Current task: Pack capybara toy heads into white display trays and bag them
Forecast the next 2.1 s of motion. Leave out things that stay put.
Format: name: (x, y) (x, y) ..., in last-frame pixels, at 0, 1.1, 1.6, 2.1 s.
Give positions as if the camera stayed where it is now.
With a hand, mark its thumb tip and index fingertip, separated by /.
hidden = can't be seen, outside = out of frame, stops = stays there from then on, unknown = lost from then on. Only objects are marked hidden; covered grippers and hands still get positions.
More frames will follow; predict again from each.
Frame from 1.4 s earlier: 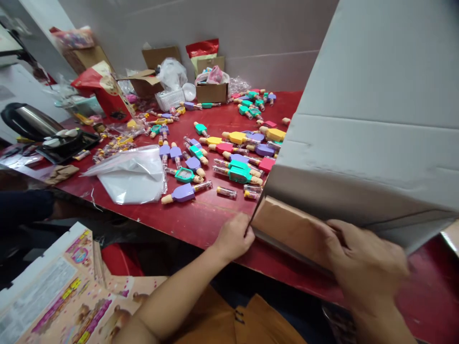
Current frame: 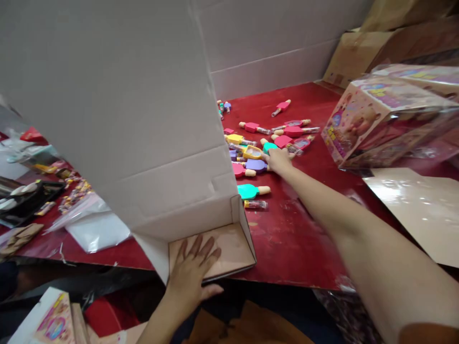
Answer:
white display box: (183, 186) (211, 170) (223, 168) (202, 164)
tan cardboard insert: (212, 250) (220, 242) (215, 245) (218, 230)
yellow capybara toy: (252, 152) hidden (190, 225) (169, 213)
left hand: (220, 283)/(221, 249) (246, 255)/(245, 239) (246, 253)/(244, 234) (247, 252)/(243, 232)

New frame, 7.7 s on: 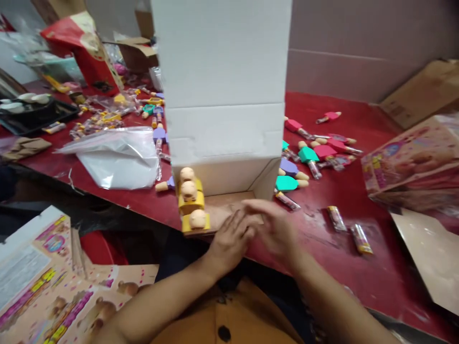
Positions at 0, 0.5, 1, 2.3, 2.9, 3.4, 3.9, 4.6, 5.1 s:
white display box: (226, 139) (219, 140) (234, 134) (185, 133) (155, 131) (182, 145) (183, 130) (194, 141) (215, 135)
tan cardboard insert: (224, 212) (217, 215) (217, 216) (202, 208) (190, 204) (196, 209) (203, 208) (214, 216) (226, 210)
green capybara toy: (286, 183) (296, 185) (247, 192) (192, 182) stops
green capybara toy: hidden hidden hidden (266, 178) (266, 178) (266, 178) (266, 178) (274, 176) (252, 185)
left hand: (242, 235)/(251, 224) (241, 245)/(248, 231) (251, 236)/(254, 225) (231, 225)/(241, 219) (220, 218)/(223, 214) (230, 220)/(231, 216) (240, 221)/(241, 212) (276, 256)/(276, 230) (266, 230)/(267, 214)
right hand: (253, 213)/(247, 201) (310, 188)/(308, 186) (249, 176)/(252, 163) (297, 199)/(279, 191) (240, 161)/(238, 161) unknown

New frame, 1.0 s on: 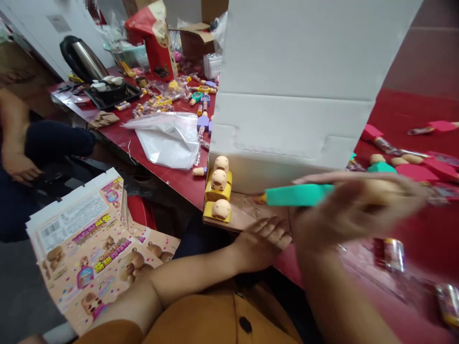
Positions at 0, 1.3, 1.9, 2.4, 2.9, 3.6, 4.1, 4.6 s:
white display box: (290, 129) (236, 121) (208, 114) (227, 134) (234, 117) (243, 130) (268, 127) (266, 127)
tan cardboard insert: (247, 212) (236, 200) (225, 193) (228, 200) (237, 200) (247, 212) (260, 210) (281, 210)
green capybara toy: (301, 196) (237, 171) stops
green capybara toy: hidden (315, 188) (315, 188) (315, 188) (315, 188) (329, 187) (302, 190) (260, 194)
left hand: (283, 244)/(289, 234) (264, 226)/(276, 223) (253, 215)/(256, 212) (263, 220)/(263, 217) (275, 224)/(277, 216) (311, 275)/(319, 248) (304, 244)/(310, 227) (287, 245)/(290, 233)
right hand: (311, 178)/(318, 165) (355, 221)/(330, 206) (285, 161)/(284, 161) unknown

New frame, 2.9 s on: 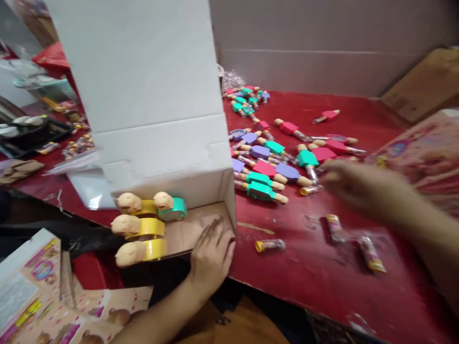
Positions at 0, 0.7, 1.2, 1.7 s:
white display box: (165, 148) (177, 158) (200, 150) (204, 147)
tan cardboard insert: (190, 229) (203, 237) (217, 230) (239, 220)
green capybara toy: (260, 192) (266, 189) (239, 203) (191, 229)
left hand: (230, 242)/(232, 231) (273, 281)/(270, 252) (259, 252)/(259, 233) (251, 255)/(252, 240)
right hand: (321, 179)/(310, 173) (278, 195)/(275, 192) unknown

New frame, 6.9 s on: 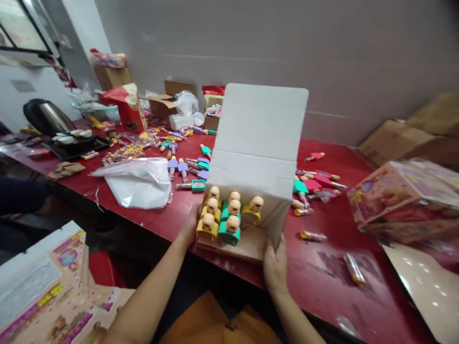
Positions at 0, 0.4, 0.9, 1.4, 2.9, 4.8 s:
white display box: (251, 177) (191, 170) (204, 170) (187, 168) (197, 167) (205, 165)
tan cardboard insert: (247, 241) (203, 232) (202, 233) (191, 233) (193, 239) (215, 234)
yellow capybara toy: (252, 209) (252, 209) (252, 209) (222, 199) (300, 234) (300, 234)
green capybara toy: (229, 230) (229, 230) (229, 230) (229, 230) (259, 202) (279, 216)
right hand: (270, 239)/(275, 230) (227, 241)/(229, 226) (232, 229)/(230, 219) (209, 210)/(209, 203) (261, 206)/(256, 199) (237, 222)/(238, 211)

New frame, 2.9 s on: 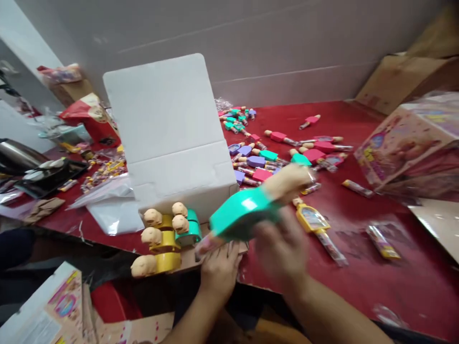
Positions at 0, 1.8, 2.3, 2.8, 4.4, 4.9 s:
white display box: (179, 172) (188, 168) (181, 171) (190, 175) (197, 180) (202, 171)
tan cardboard insert: (194, 254) (217, 241) (213, 245) (217, 239) (222, 236) (224, 241)
green capybara toy: (244, 212) (280, 206) stops
red capybara toy: (263, 175) (263, 175) (263, 175) (263, 175) (294, 213) (207, 223)
left hand: (237, 250)/(238, 237) (241, 268)/(248, 251) unknown
right hand: (246, 219)/(241, 206) (229, 234)/(228, 220) (312, 209)/(315, 209) (275, 182)/(278, 183) (317, 174)/(316, 174) (213, 212)/(213, 199)

